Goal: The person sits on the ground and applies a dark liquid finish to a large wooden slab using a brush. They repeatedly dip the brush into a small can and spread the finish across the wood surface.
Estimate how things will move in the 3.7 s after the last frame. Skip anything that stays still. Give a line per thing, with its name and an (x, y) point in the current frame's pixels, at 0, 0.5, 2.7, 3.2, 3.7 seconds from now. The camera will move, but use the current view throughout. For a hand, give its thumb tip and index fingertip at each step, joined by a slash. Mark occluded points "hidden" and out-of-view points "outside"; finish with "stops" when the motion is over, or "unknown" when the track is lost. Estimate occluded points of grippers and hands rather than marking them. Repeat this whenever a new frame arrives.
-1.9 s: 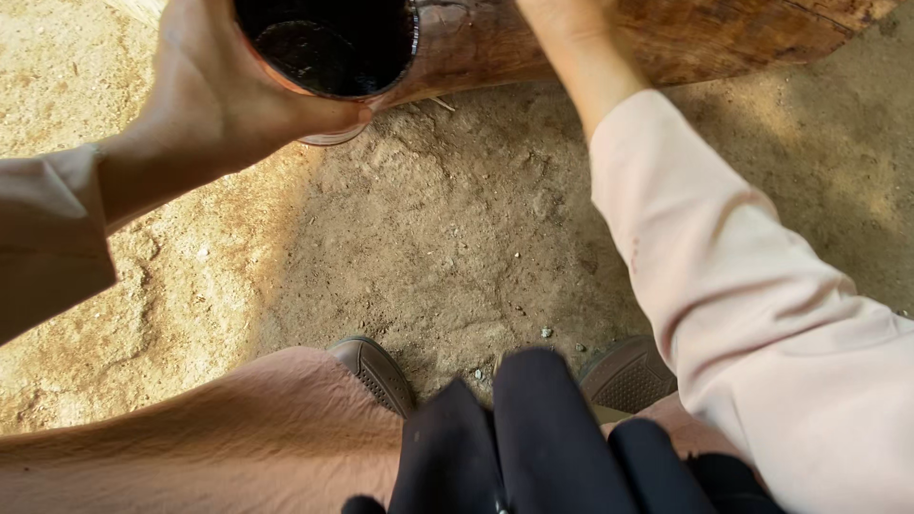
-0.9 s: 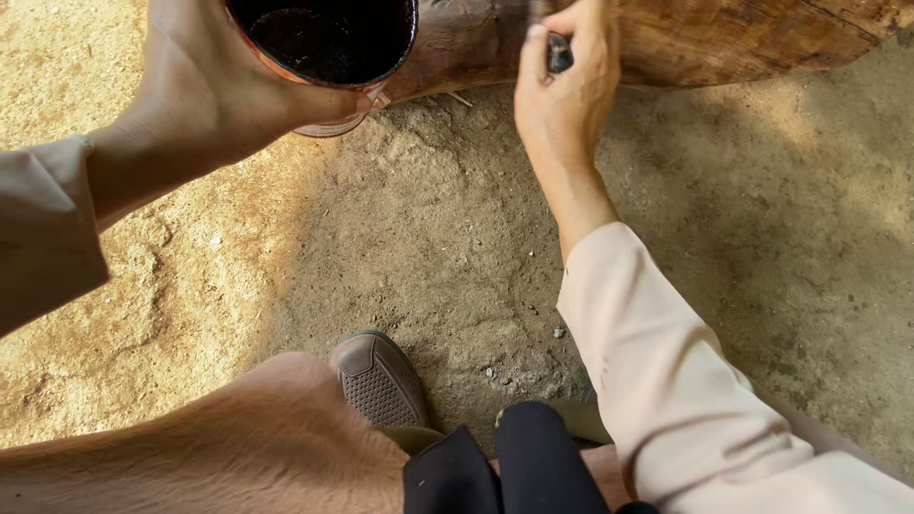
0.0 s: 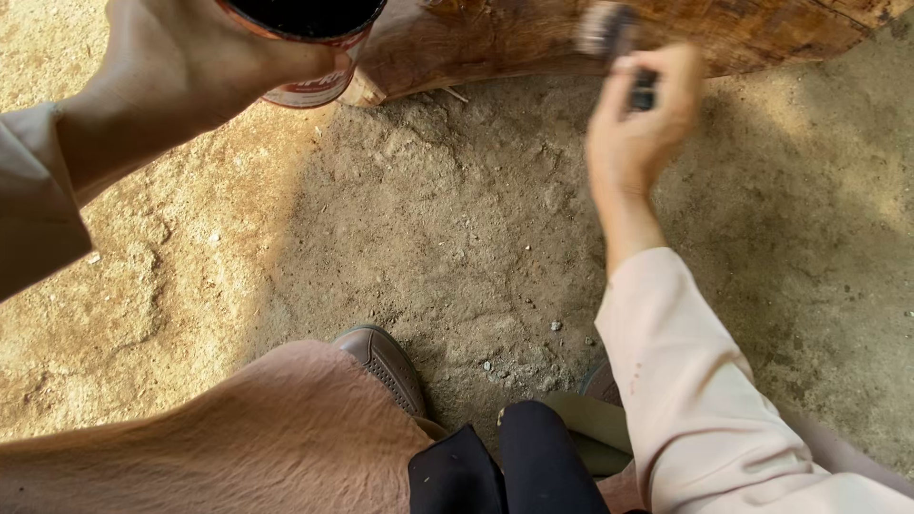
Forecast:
small red-labeled can of wood finish: (304, 34) (319, 34) hidden (342, 50) (312, 58)
black-handled paintbrush: (624, 54) (494, 93) (428, 13) (536, 24) (614, 33)
left hand: (331, 73)/outside (339, 22)/(327, 14) unknown
right hand: (622, 48)/(626, 64) (508, 114)/(511, 126) (392, 9)/(410, 41) unknown

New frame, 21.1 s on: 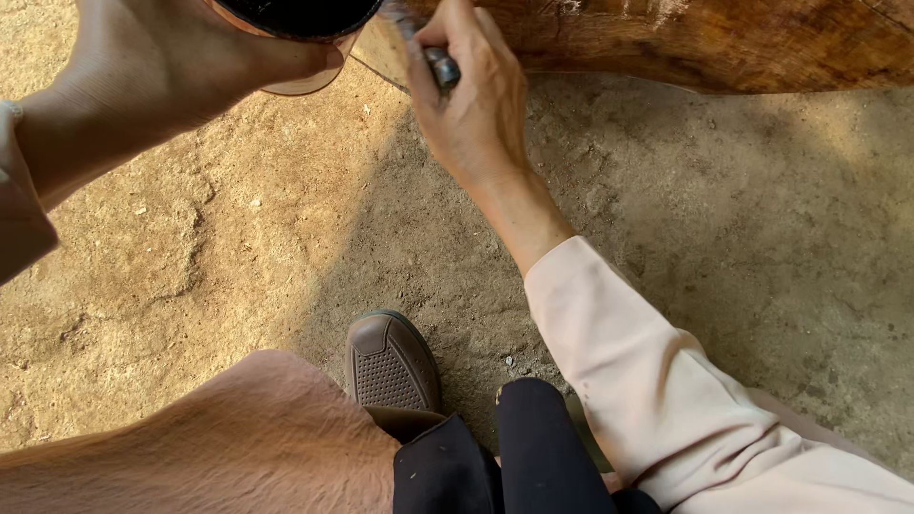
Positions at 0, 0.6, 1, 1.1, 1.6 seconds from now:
small red-labeled can of wood finish: (303, 29) (318, 23) (329, 21) (335, 17) (375, 21)
black-handled paintbrush: (426, 50) (436, 76) (532, 76) (440, 89) (557, 88)
left hand: (338, 65)/(323, 20) (339, 60)/(322, 6) (355, 49)/outside (359, 50)/outside (390, 33)/outside
right hand: (440, 36)/(451, 50) (455, 77)/(465, 93) (528, 75)/(534, 94) (456, 100)/(462, 114) (559, 87)/(560, 102)

